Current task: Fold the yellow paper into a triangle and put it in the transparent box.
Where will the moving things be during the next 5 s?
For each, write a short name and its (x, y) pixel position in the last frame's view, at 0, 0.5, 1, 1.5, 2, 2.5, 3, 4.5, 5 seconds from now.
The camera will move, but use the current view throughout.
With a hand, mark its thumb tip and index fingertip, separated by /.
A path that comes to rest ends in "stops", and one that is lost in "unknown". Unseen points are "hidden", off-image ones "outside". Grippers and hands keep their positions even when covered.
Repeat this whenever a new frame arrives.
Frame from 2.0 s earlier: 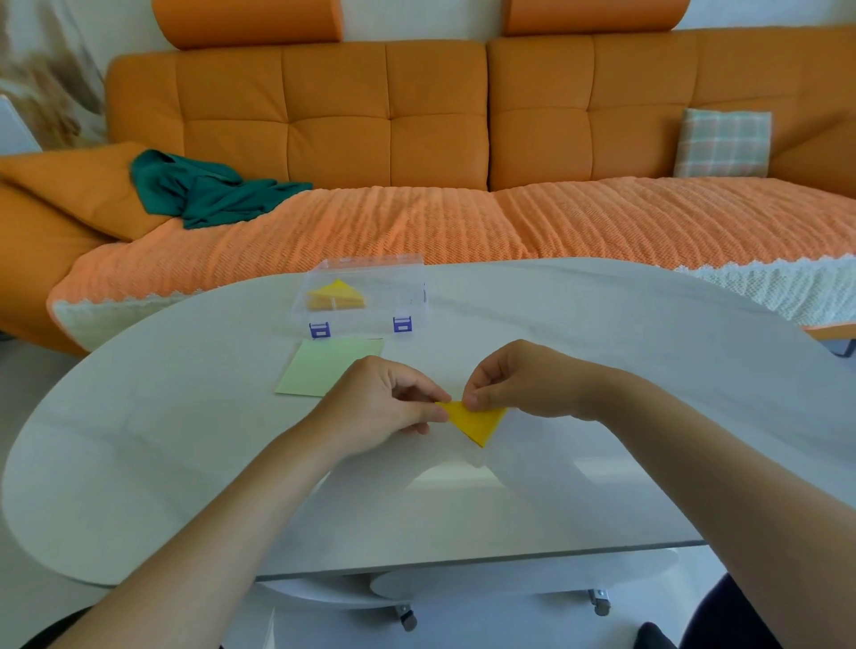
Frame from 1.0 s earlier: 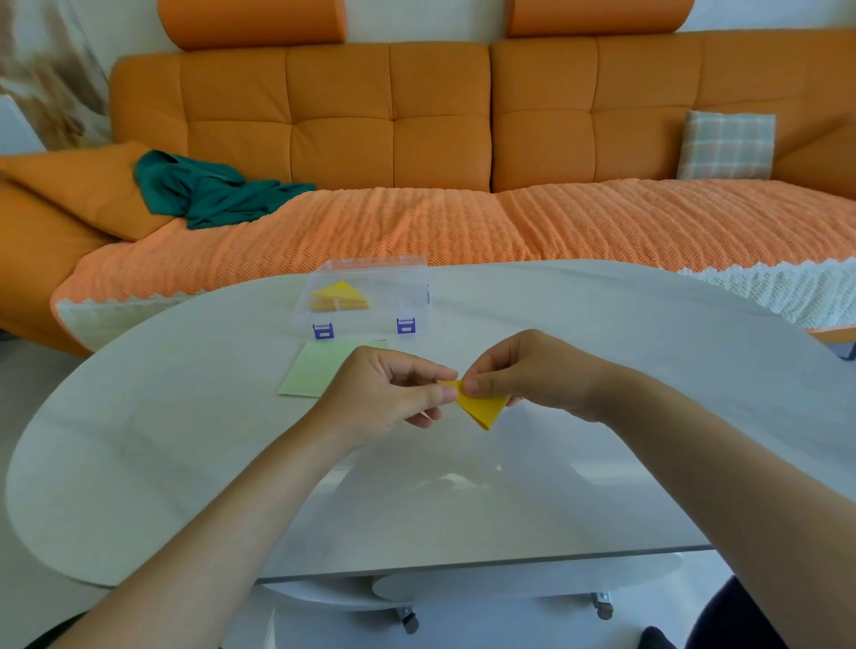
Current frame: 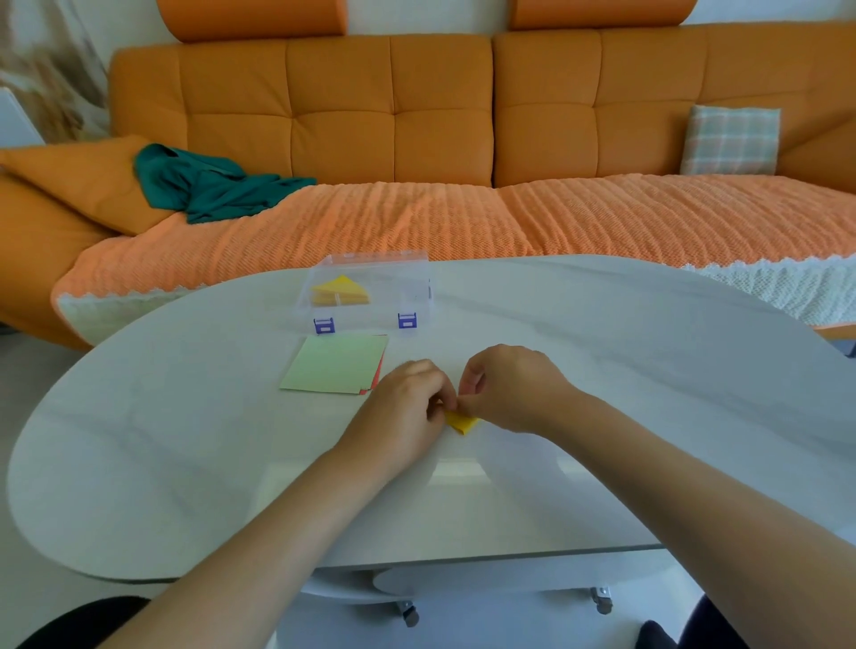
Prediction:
yellow folded paper: (461, 423) (463, 417) (473, 413) (475, 411) (475, 414) (475, 415) (466, 412) (451, 403) (451, 399)
left hand: (430, 408)/(450, 408) (441, 428)/(449, 428) (444, 447)/(457, 431) (474, 441)/(484, 412) (465, 456)/(473, 443) (468, 422)/(462, 423) (452, 417)/(455, 415) (437, 380)/(434, 396) (438, 376)/(442, 389)
right hand: (451, 399)/(466, 402) (474, 419)/(470, 422) (512, 415)/(491, 413) (521, 430)/(483, 418) (509, 421)/(491, 422) (476, 424)/(478, 411) (472, 406)/(475, 409) (491, 376)/(489, 384) (478, 366)/(475, 379)

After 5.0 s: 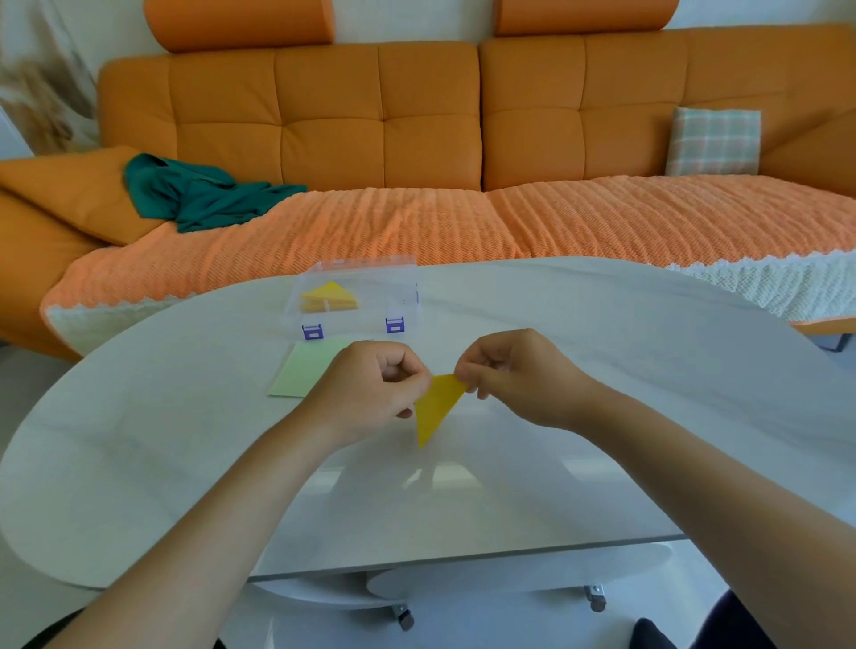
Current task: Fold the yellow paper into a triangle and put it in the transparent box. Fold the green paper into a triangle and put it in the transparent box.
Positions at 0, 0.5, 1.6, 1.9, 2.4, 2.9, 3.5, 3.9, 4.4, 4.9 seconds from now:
yellow folded paper: (436, 401) (446, 402) (421, 405) (436, 377) (447, 397) (473, 360) (386, 340) (341, 263) (330, 284) (322, 294)
left hand: (423, 379)/(426, 391) (420, 387)/(423, 395) (428, 376)/(427, 390) (426, 355)/(433, 363) (434, 373)/(440, 380) (402, 389)/(406, 401) (362, 332)/(367, 337) (291, 318)/(294, 294) (300, 315)/(284, 291) (301, 318)/(292, 292)
right hand: (462, 368)/(459, 381) (464, 364)/(464, 377) (474, 359)/(474, 369) (466, 355)/(461, 366) (458, 368)/(455, 381) (480, 324)/(473, 338) (400, 334)/(397, 343) (357, 254)/(356, 263) (336, 280)/(345, 283) (331, 277)/(329, 283)

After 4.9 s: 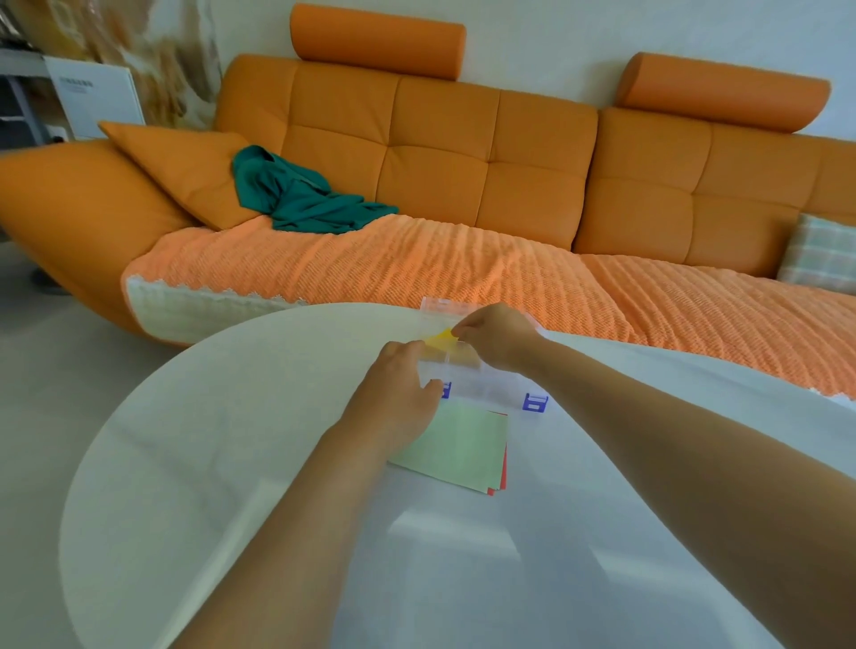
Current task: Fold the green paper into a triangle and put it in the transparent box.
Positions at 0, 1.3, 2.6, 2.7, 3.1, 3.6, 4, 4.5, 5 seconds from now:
light green paper sheet: (457, 446) (456, 441) (627, 533) (625, 523) (621, 504) (603, 490) (606, 486) (604, 499) (608, 523)
left hand: (436, 373)/(424, 338) (437, 447)/(443, 430) (639, 563)/(619, 551) (635, 551)/(613, 555) (637, 511)/(621, 484) (612, 479)/(618, 454) (611, 475)/(605, 434) (608, 480)/(605, 448) (613, 498)/(618, 477)
right hand: (462, 327)/(454, 332) (493, 446)/(469, 407) (625, 494)/(632, 494) (625, 491)/(634, 497) (645, 460)/(628, 473) (633, 479)/(625, 484) (642, 473)/(620, 467) (641, 474)/(608, 467) (629, 489)/(623, 504)

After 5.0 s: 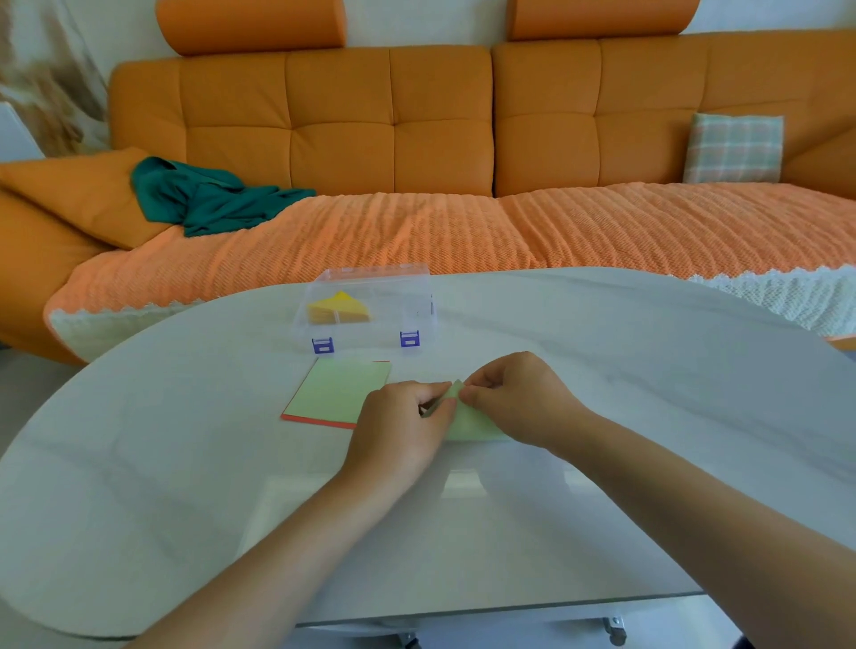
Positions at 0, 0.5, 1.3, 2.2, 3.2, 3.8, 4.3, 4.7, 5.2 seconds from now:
light green paper sheet: (465, 420) (459, 427) (472, 426) (465, 421) (448, 429) (460, 421) (462, 416) (463, 410) (455, 421)
left hand: (450, 396)/(458, 380) (455, 434)/(469, 424) (462, 474)/(465, 451) (474, 490)/(480, 448) (375, 442)/(390, 437) (471, 474)/(475, 428) (442, 446)/(453, 421) (433, 423)/(447, 417) (446, 399)/(448, 406)
right hand: (465, 387)/(463, 400) (467, 390)/(467, 412) (497, 409)/(455, 408) (500, 468)/(485, 463) (498, 464)/(487, 463) (502, 450)/(487, 447) (529, 433)/(514, 423) (479, 435)/(464, 402) (470, 396)/(460, 401)

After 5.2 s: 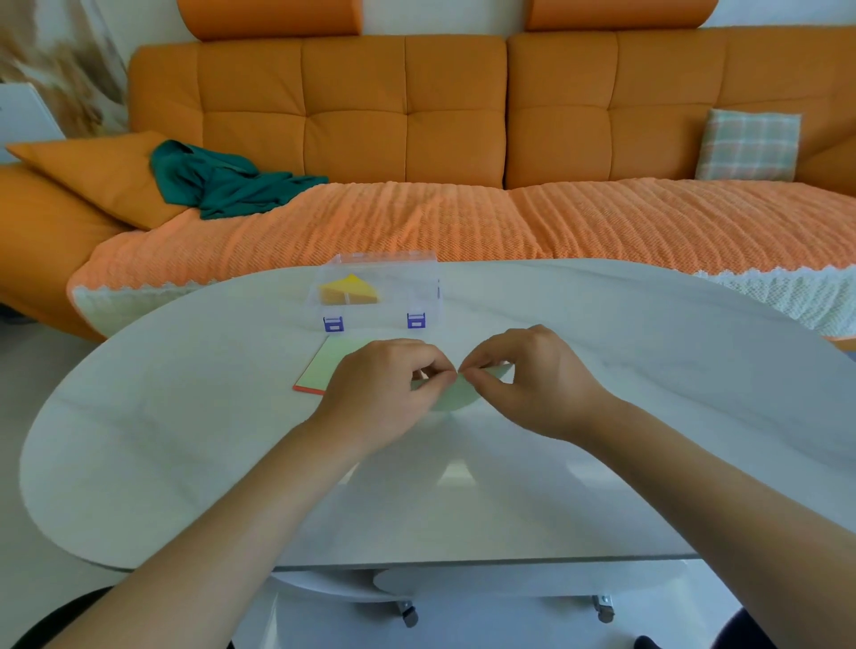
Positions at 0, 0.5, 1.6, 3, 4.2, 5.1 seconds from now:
light green paper sheet: (456, 393) (456, 385) (453, 363) (445, 343) (469, 371) (472, 417)
left hand: (449, 373)/(450, 380) (442, 362)/(441, 371) (419, 361)/(414, 371) (435, 356)/(437, 344) (447, 355)/(454, 335) (451, 398)/(455, 399)
right hand: (471, 371)/(462, 376) (489, 366)/(488, 371) (485, 337)/(479, 348) (455, 370)/(455, 361) (477, 357)/(472, 362) (473, 396)/(473, 401)

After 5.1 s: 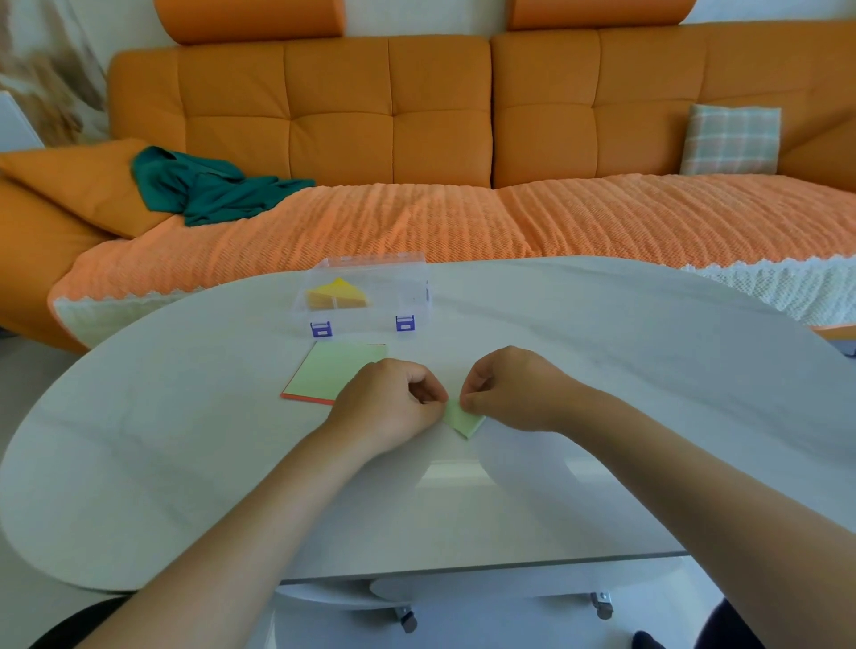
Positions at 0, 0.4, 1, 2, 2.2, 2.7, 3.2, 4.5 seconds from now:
light green paper sheet: (463, 420) (467, 425) (475, 411) (482, 413) (485, 412) (485, 414) (479, 411) (457, 403)
left hand: (441, 402)/(445, 403) (439, 414)/(460, 420) (470, 421)/(470, 421) (497, 439)/(488, 414) (506, 439)/(498, 405) (499, 438)/(501, 403) (477, 451)/(483, 434) (457, 417)/(461, 403)
right hand: (464, 399)/(464, 404) (463, 400)/(466, 405) (502, 430)/(475, 424) (520, 401)/(492, 396) (525, 406)/(490, 401) (524, 413)/(496, 412) (513, 412)/(494, 407) (471, 407)/(464, 398)

